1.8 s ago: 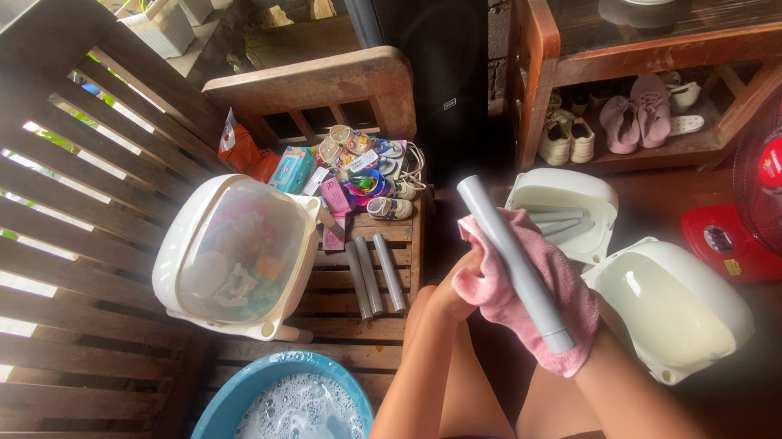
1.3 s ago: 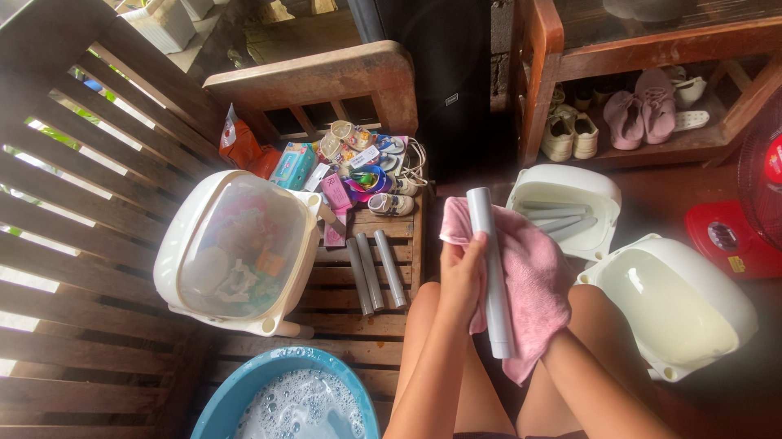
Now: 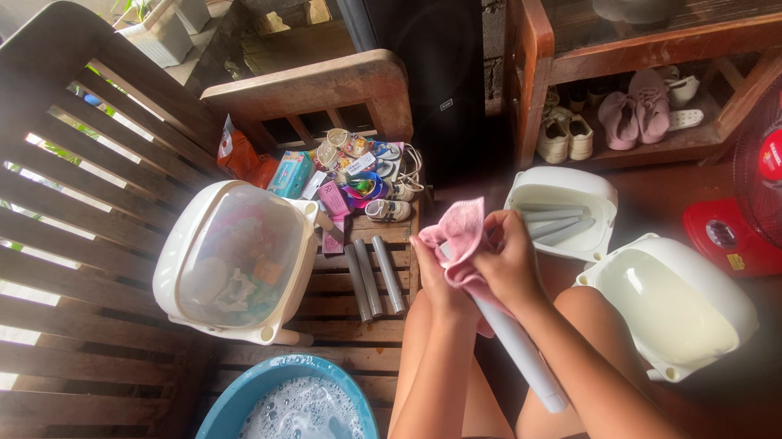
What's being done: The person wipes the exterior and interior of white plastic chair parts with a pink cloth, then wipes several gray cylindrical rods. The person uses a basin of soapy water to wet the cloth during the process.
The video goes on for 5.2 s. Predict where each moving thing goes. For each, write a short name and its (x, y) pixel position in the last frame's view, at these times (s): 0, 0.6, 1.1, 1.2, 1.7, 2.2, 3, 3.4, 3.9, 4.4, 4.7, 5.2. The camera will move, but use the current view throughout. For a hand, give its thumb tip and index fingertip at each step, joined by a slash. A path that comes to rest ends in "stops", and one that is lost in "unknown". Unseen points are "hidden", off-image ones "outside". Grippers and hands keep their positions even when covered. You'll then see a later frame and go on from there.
pink cloth: (462, 244) (480, 238) (517, 223) (536, 225) (594, 225) (523, 264) (546, 266) (496, 309) (526, 256) (534, 261) (558, 251) (560, 249)
gray cylindrical rod: (503, 327) (512, 292) (528, 265) (539, 262) (574, 290) (534, 255) (465, 246) (445, 240) (451, 234) (450, 252) (477, 258) (573, 255)
left hand: (415, 238)/(455, 220) (441, 216)/(463, 209) (508, 268)/(503, 242) (518, 279)/(511, 266) (543, 326)/(545, 352) (496, 285)/(473, 291) (420, 194)/(426, 206) (405, 185)/(410, 199) (403, 189)/(406, 198) (430, 183)/(431, 200) (442, 184)/(458, 202) (491, 233)/(496, 225)
right hand: (467, 242)/(483, 224) (513, 250)/(505, 266) (547, 229)/(539, 205) (556, 220)/(553, 203) (638, 192)/(608, 196) (529, 253)/(517, 254) (514, 273)/(512, 264) (543, 269)/(519, 273) (525, 289)/(515, 276) (603, 294)/(556, 264) (538, 297)/(541, 295) (559, 221)/(556, 221)

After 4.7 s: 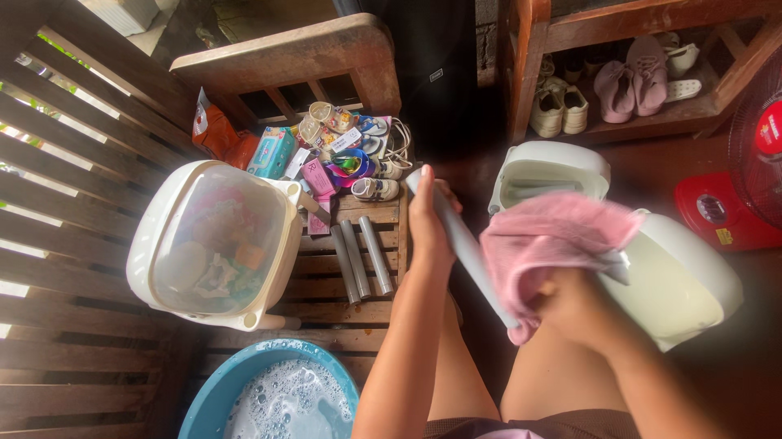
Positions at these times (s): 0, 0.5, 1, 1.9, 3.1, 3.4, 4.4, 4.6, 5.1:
pink cloth: (550, 241) (552, 240) (550, 271) (494, 259) (498, 289) (485, 286) (521, 288) (478, 244) (513, 281)
gray cylindrical rod: (466, 250) (566, 246) (537, 271) (486, 280) (498, 286) (495, 292) (474, 244) (466, 234) (507, 220)
left hand: (427, 172)/(445, 191) (480, 224)/(486, 213) (473, 268)/(484, 257) (473, 224)/(464, 207) (454, 196)/(466, 206) (452, 200)/(467, 208) (452, 195)/(456, 187) (440, 190)/(456, 188) (480, 200)/(493, 210)
right hand: (529, 291)/(532, 288) (551, 210)/(548, 210) (537, 233)/(529, 231) (477, 256)/(469, 243) (475, 294)/(477, 269) (470, 309)/(467, 287) (491, 300)/(492, 253) (502, 283)/(498, 272) (540, 270)/(522, 263)

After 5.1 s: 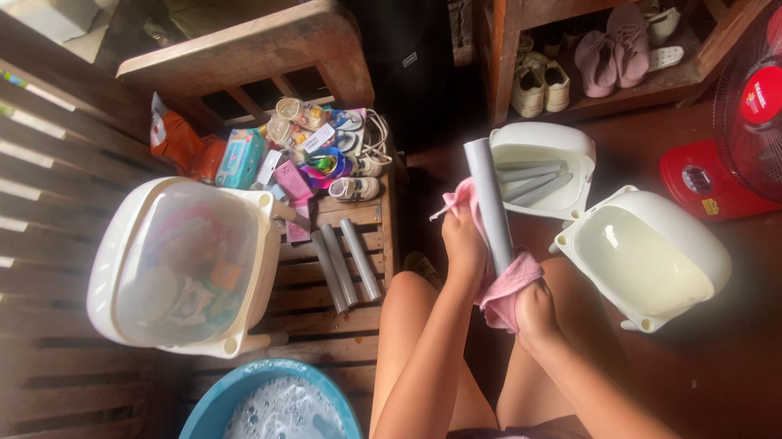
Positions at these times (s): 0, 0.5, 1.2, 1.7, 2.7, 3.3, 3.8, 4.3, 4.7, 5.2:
pink cloth: (501, 278) (518, 223) (530, 196) (516, 233) (472, 205) (530, 196) (492, 231) (546, 298) (526, 220) (588, 156)
gray cylindrical rod: (492, 213) (528, 207) (527, 163) hidden hidden hidden hidden hidden hidden hidden
gray cylindrical rod: (360, 260) (360, 260) (358, 245) (356, 253) (499, 204) (512, 262) (394, 227) (452, 231) (526, 219) (587, 146)
left hand: (462, 195)/(477, 204) (509, 230)/(504, 225) (368, 241)/(351, 238) (366, 255)/(354, 262) (473, 244)/(479, 253) (484, 269)/(493, 285) (391, 251)/(415, 255) (434, 259)/(463, 272) (498, 263)/(501, 260) (449, 239)/(471, 251)
right hand: (529, 264)/(510, 257) (532, 221)/(526, 224) (534, 186)/(523, 188) (550, 222)/(547, 209) (499, 167)/(490, 166) (559, 142)/(553, 138) (521, 254)/(514, 247) (520, 354)/(518, 317) (531, 205)/(520, 195) (627, 82)/(590, 84)

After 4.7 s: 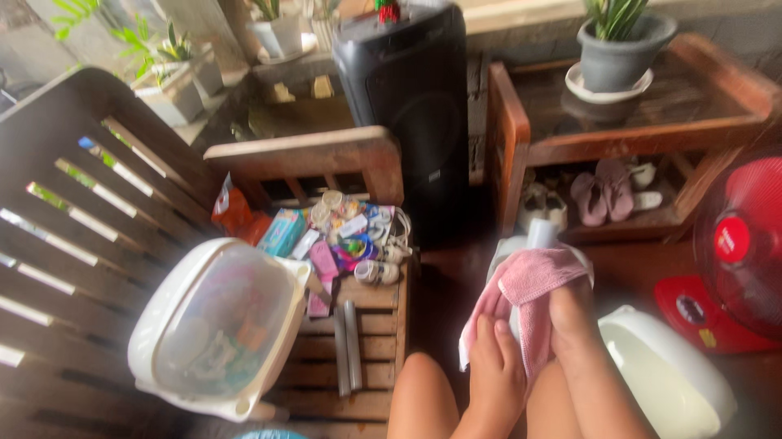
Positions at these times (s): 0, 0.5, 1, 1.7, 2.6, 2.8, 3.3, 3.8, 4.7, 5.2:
pink cloth: (525, 293) (567, 255) (530, 286) (471, 326) (475, 354) (471, 331) (473, 361) (477, 314) (465, 361) (482, 324)
gray cylindrical rod: (525, 293) (566, 247) (548, 262) (487, 345) (508, 348) (491, 344) (497, 362) (485, 347) (501, 373) (446, 322)
left hand: (505, 322)/(507, 323) (466, 307)/(482, 320) (488, 314)/(482, 303) (444, 246)/(451, 242) (421, 241)/(435, 253) (438, 238)/(432, 273) (413, 245)/(442, 266) (449, 239)/(458, 269) (435, 249)/(456, 282) (369, 255)/(390, 248)
right hand: (528, 281)/(521, 275) (588, 211)/(567, 210) (564, 234)/(549, 235) (491, 321)/(482, 300) (541, 353)/(515, 348) (493, 369)/(484, 353) (526, 369)/(512, 371) (478, 356)/(474, 344) (522, 359)/(499, 350) (531, 340)/(514, 313)

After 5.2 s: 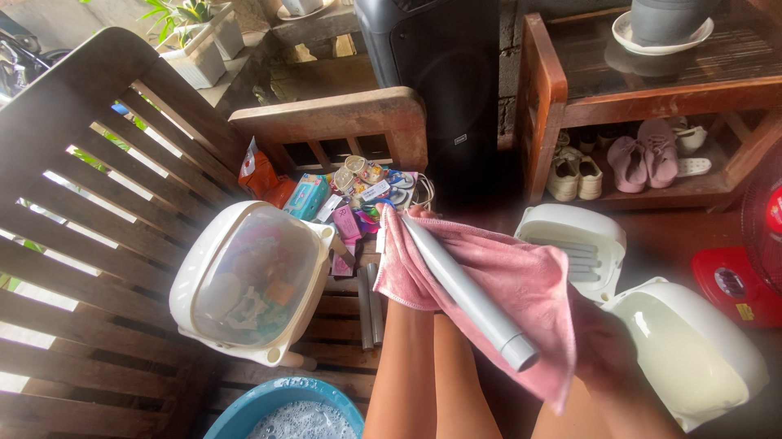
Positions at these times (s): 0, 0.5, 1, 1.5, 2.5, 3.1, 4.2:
pink cloth: (507, 293) (500, 296) (500, 297) (512, 290) (491, 319) (494, 306) (479, 299)
gray cylindrical rod: (469, 290) (473, 302) (500, 281) (462, 254) (470, 259) (492, 223) (469, 245)
left hand: (390, 220)/(412, 214) (415, 213)/(426, 210) (504, 250)/(512, 239) (416, 211)/(439, 192) (413, 239)/(460, 231) (489, 269)/(507, 258) (465, 256)/(475, 254)
right hand: (560, 311)/(542, 282) (506, 317)/(493, 299) (513, 310)/(502, 292) (542, 319)/(526, 298) (527, 301)/(502, 298) (526, 291)/(523, 274) (519, 310)/(518, 293)

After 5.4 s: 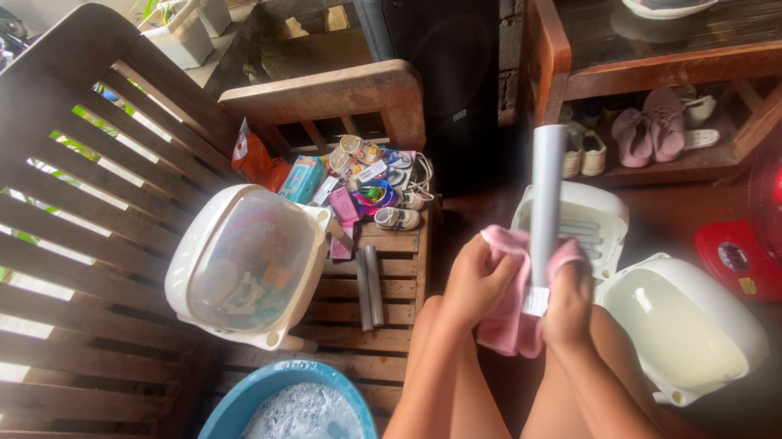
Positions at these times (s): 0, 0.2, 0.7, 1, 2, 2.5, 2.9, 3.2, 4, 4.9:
pink cloth: (516, 287) (546, 290) (553, 256) (548, 277) (587, 227) (663, 209) (567, 257) (573, 233) (526, 326) (549, 305)
gray cylindrical rod: (544, 219) (584, 204) (471, 202) (526, 205) (565, 273) (580, 265) (566, 233) (560, 275) (510, 253) (449, 248)
left hand: (505, 257)/(500, 255) (474, 244)/(469, 242) (461, 228)/(489, 233) (510, 252)/(520, 259) (537, 290)/(546, 326) (543, 306)/(542, 338) (549, 281)/(550, 312) (530, 290)/(553, 325) (514, 216)/(519, 233) (403, 190)/(424, 209)
right hand: (568, 252)/(549, 266) (601, 251)/(579, 262) (579, 263)/(573, 236) (521, 263)/(517, 232) (600, 183)/(598, 192) (670, 169)/(655, 181) (558, 215)/(555, 223) (587, 183)/(581, 190) (517, 291)/(506, 286) (560, 294)/(553, 295)

